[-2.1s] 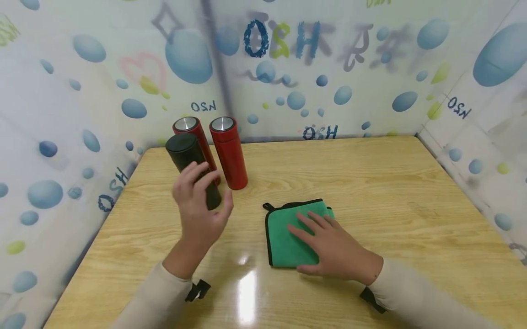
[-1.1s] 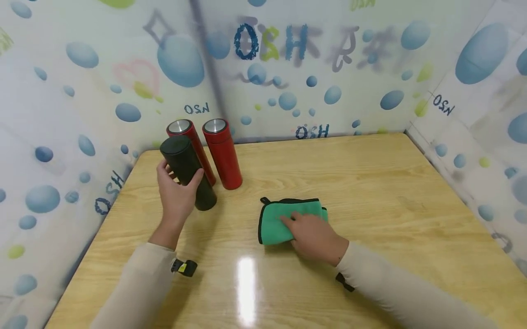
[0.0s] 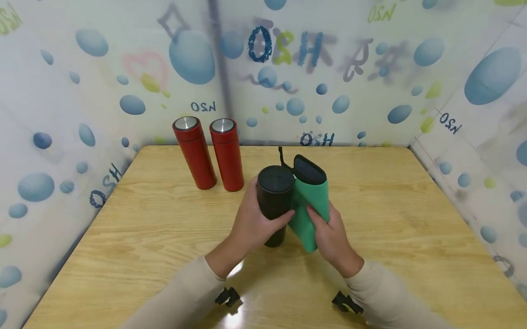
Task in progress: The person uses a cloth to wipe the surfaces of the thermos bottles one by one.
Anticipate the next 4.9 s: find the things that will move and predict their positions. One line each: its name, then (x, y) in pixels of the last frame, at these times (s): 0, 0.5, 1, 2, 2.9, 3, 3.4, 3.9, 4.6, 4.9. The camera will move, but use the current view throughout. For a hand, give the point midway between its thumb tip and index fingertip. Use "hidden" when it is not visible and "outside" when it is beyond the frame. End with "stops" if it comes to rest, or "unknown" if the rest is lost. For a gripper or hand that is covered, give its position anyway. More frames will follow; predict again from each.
green cloth with black trim: (310, 203) (302, 217) (304, 222) (307, 215) (311, 213) stops
right hand: (302, 199) (291, 211) (294, 213) (290, 222) (291, 224) (289, 226) (293, 218) (296, 217) stops

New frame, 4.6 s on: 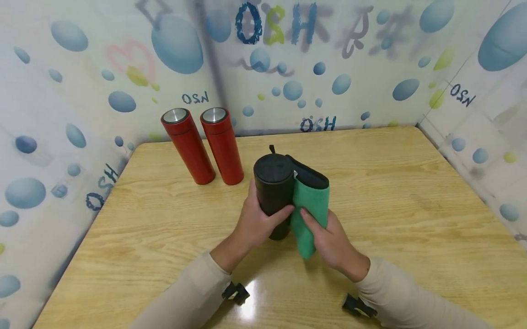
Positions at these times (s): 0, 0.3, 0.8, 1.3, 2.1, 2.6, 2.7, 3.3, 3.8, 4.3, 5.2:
black thermos bottle: (275, 196) (275, 196) (275, 195) (275, 195) (275, 194) (275, 194) (276, 195) (279, 198) (280, 201) (284, 204) (284, 205)
green cloth with black trim: (310, 206) (312, 204) (309, 206) (309, 207) (307, 206) (308, 206) (309, 206) (315, 200) (314, 202) (319, 199) (321, 199)
left hand: (278, 188) (278, 188) (278, 188) (278, 189) (277, 188) (278, 188) (278, 188) (279, 191) (281, 192) (285, 200) (287, 199)

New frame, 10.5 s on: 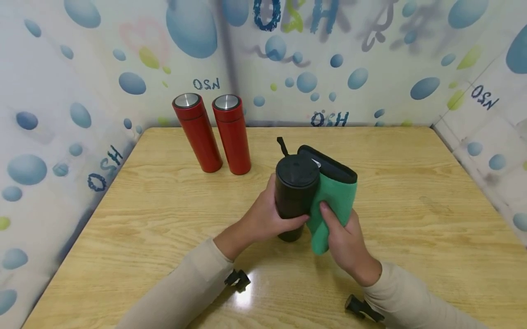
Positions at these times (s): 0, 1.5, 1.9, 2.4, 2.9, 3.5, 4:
right hand: (314, 201) (309, 202) (307, 203) (305, 205) stops

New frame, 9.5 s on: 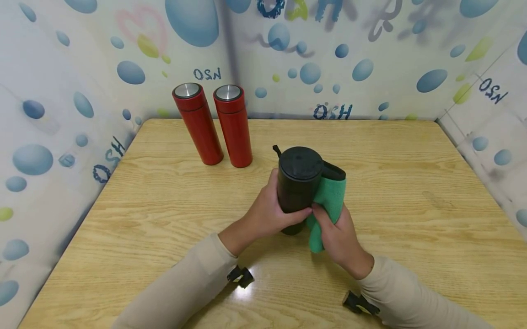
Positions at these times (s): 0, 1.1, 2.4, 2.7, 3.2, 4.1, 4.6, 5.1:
black thermos bottle: (296, 191) (295, 190) (295, 190) (294, 189) (296, 188) (294, 188) (276, 176) (271, 185)
green cloth with black trim: (328, 199) (327, 200) (328, 198) (329, 198) (330, 197) (328, 195) (342, 186) (340, 189)
left hand: (298, 190) (298, 189) (298, 190) (297, 190) (292, 179) (291, 182) (288, 169) (292, 178)
right hand: (307, 202) (307, 202) (311, 202) (311, 205) (314, 199) (316, 193) (337, 185) (331, 190)

